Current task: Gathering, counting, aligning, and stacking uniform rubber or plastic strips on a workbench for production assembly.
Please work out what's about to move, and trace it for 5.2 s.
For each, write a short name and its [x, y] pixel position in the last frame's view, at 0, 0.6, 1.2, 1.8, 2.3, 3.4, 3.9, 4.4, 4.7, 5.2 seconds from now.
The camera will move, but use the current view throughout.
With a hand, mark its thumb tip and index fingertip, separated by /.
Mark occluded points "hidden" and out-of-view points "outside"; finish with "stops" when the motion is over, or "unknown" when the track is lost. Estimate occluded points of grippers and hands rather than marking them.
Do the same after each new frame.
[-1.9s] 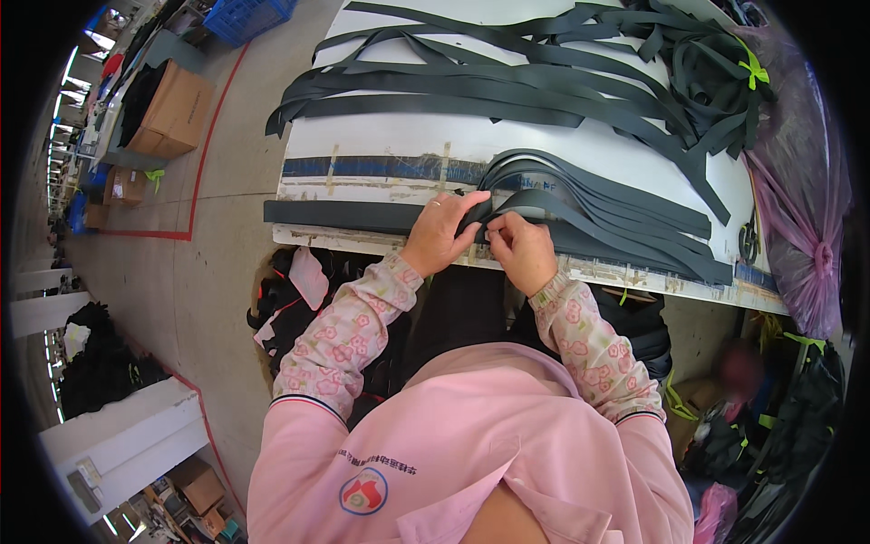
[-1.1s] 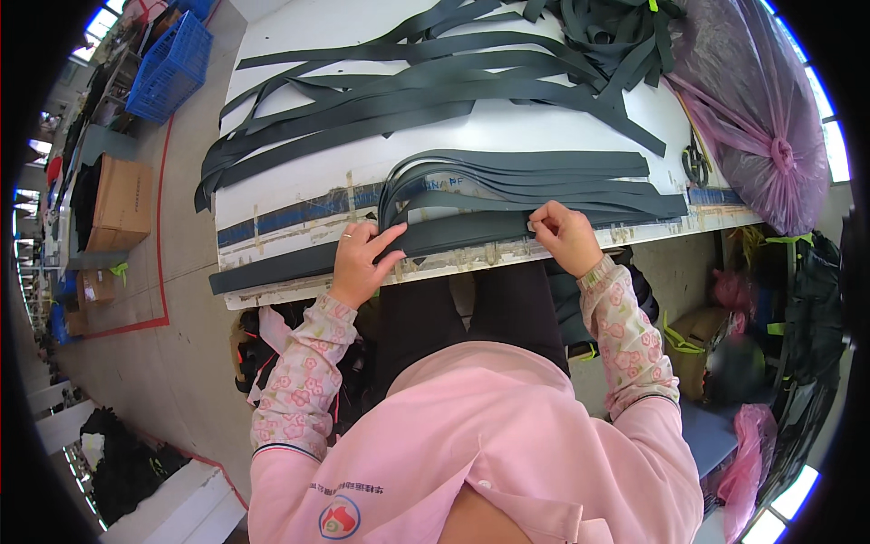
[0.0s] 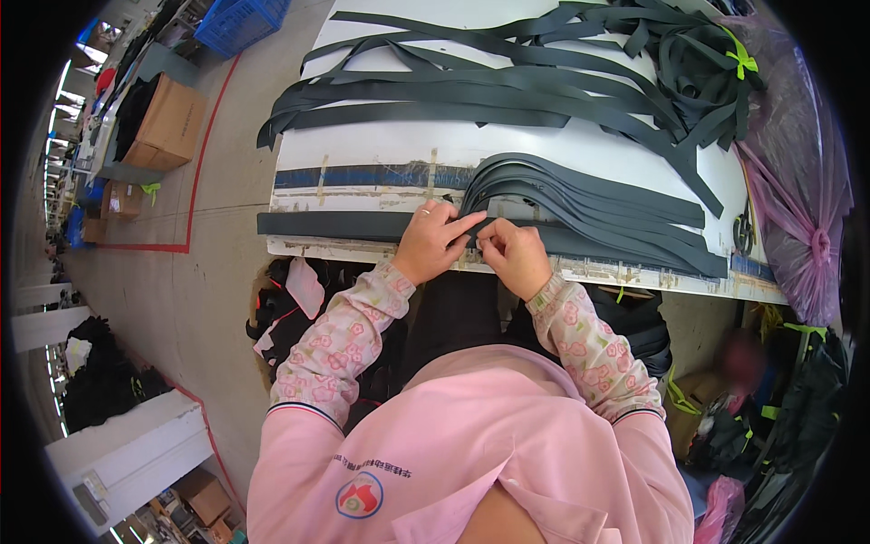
small white marking chalk: [480, 243] [567, 241] [590, 254] [511, 228] [483, 242] [593, 249] [593, 250] [505, 280] [493, 233] [483, 242]
right hand: [484, 245]/[485, 242] [568, 242]/[568, 240] [594, 253]/[596, 252] [512, 236]/[511, 201] [487, 242]/[488, 238] [599, 250]/[599, 247] [600, 247]/[599, 243] [512, 280]/[502, 247] [497, 235]/[496, 215] [493, 240]/[494, 235]

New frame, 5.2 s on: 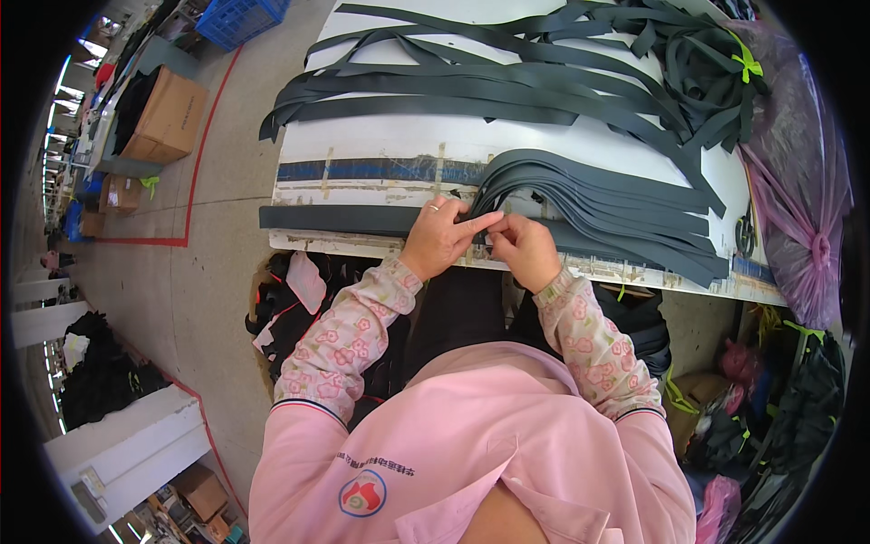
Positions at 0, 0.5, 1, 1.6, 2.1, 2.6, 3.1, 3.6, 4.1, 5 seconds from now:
bundle of dark grey strips: [522, 169] [529, 174] [531, 172] [536, 179] [516, 161] [524, 170] [545, 165] [528, 169] stops
small white marking chalk: [489, 239] [598, 249] [595, 251] [536, 241] [498, 228] [489, 237] [500, 235] [531, 238] [560, 242] [609, 248]
left hand: [473, 234]/[500, 213] [471, 242]/[488, 220] [473, 238]/[487, 214] [487, 238]/[512, 228] [471, 232]/[493, 210] [478, 236]/[499, 217] [486, 231]/[509, 211] [457, 228]/[476, 207] [464, 236]/[485, 218] [464, 232]/[487, 212]
right hand: [499, 237]/[500, 232] [603, 248]/[604, 246] [603, 243]/[604, 242] [540, 241]/[535, 201] [502, 229]/[502, 221] [492, 237]/[495, 235] [496, 234]/[496, 231] [483, 236]/[483, 232] [564, 243]/[564, 240] [611, 250]/[613, 249]

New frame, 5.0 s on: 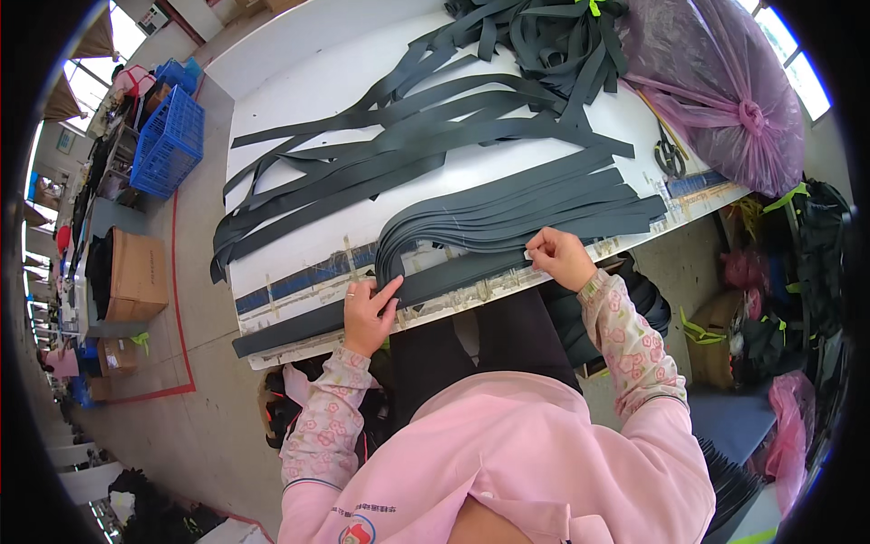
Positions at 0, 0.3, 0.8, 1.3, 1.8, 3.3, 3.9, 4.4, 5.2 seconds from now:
small white marking chalk: [529, 254] [517, 264] [514, 262] [483, 301] [413, 304] [517, 258] [423, 287] [411, 300] [518, 263]
right hand: [531, 255]/[533, 253] [521, 264]/[523, 261] [517, 263]/[519, 260] [485, 299]/[480, 289] [417, 303]/[418, 298] [517, 262]/[516, 259] [424, 288]/[425, 283] [414, 300]/[415, 296] [523, 262]/[523, 258]

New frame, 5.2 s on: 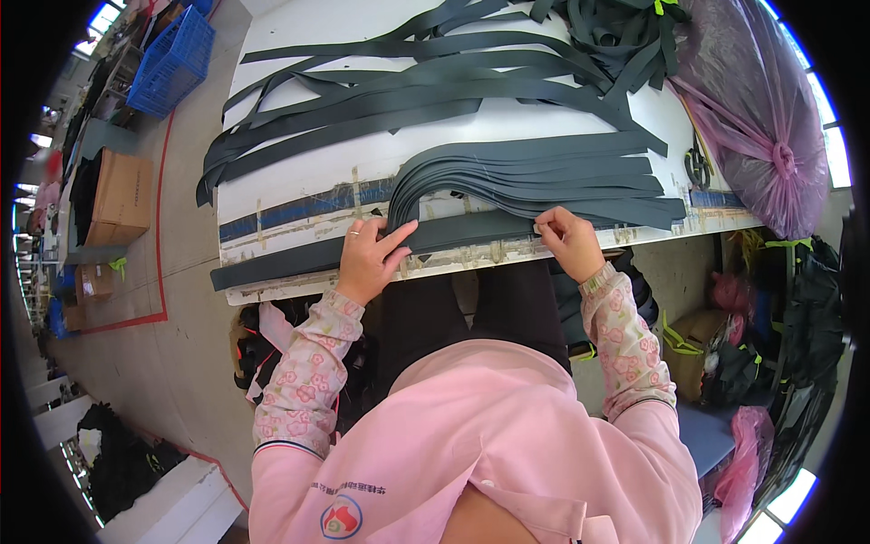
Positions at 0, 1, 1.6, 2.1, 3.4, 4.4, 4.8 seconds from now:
small white marking chalk: [537, 227] [447, 222] [416, 247] [535, 221] [431, 226] [417, 248] [518, 226]
right hand: [542, 228]/[542, 223] [449, 231]/[440, 201] [421, 246]/[423, 241] [536, 220]/[535, 212] [431, 235]/[425, 202] [422, 247]/[423, 242] [520, 223]/[518, 220]

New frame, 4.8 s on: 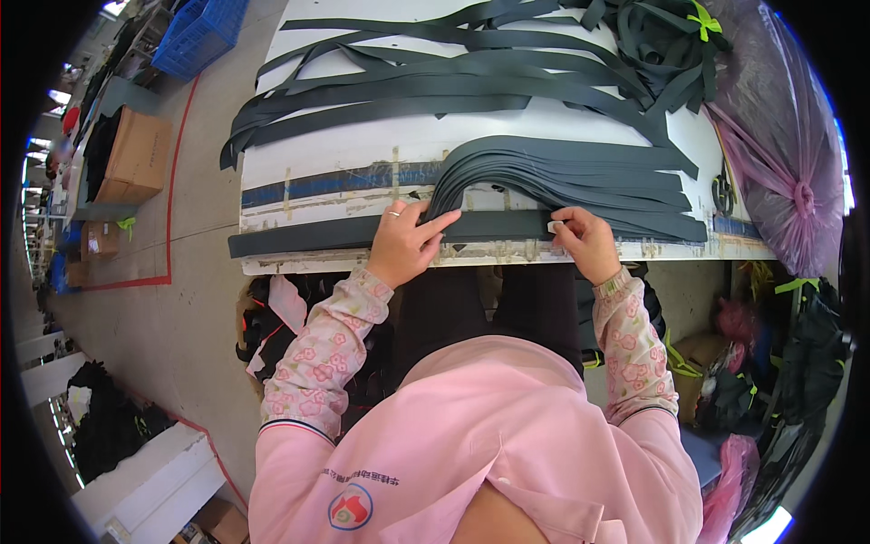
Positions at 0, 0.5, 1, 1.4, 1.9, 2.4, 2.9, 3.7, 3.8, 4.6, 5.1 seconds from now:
small white marking chalk: [552, 227] [568, 235] [541, 244] [473, 223] [450, 236] [569, 227] [569, 233] [500, 267] [493, 268] [454, 235] [449, 235]
right hand: [555, 225]/[552, 221] [573, 234]/[573, 229] [544, 244]/[541, 236] [476, 228]/[472, 200] [452, 235]/[455, 230] [571, 229]/[568, 220] [575, 234]/[573, 227] [508, 266]/[497, 248] [498, 268]/[486, 246] [458, 234]/[460, 227] [452, 233]/[455, 230]

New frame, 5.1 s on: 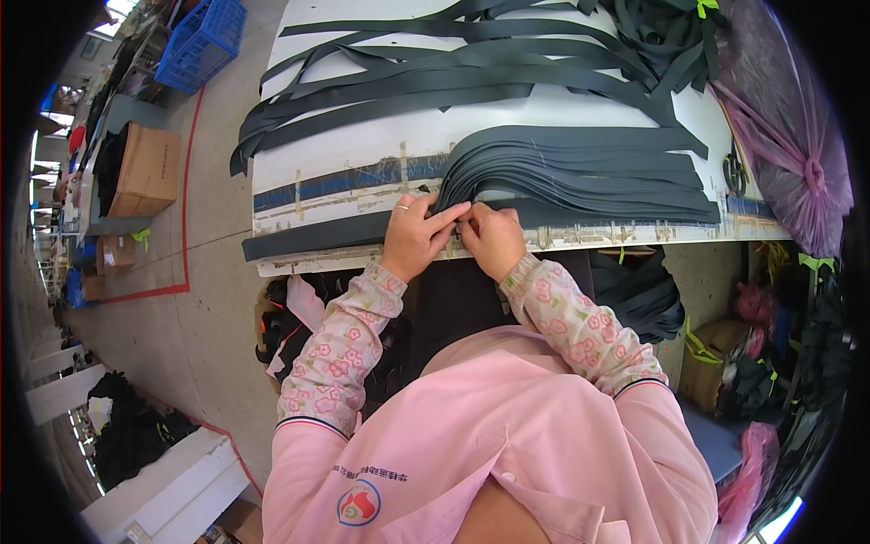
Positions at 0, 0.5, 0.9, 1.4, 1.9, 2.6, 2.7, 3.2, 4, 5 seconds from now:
small white marking chalk: [459, 227] [581, 214] [580, 220] [578, 225] [470, 211] [460, 225] [460, 233] [580, 219] [578, 224] [463, 222]
right hand: [463, 225]/[465, 223] [583, 215]/[580, 202] [586, 220]/[586, 216] [580, 224]/[576, 218] [474, 214]/[466, 190] [463, 227]/[465, 224] [468, 228]/[469, 225] [587, 218]/[585, 211] [583, 220]/[580, 215] [469, 223]/[467, 186]

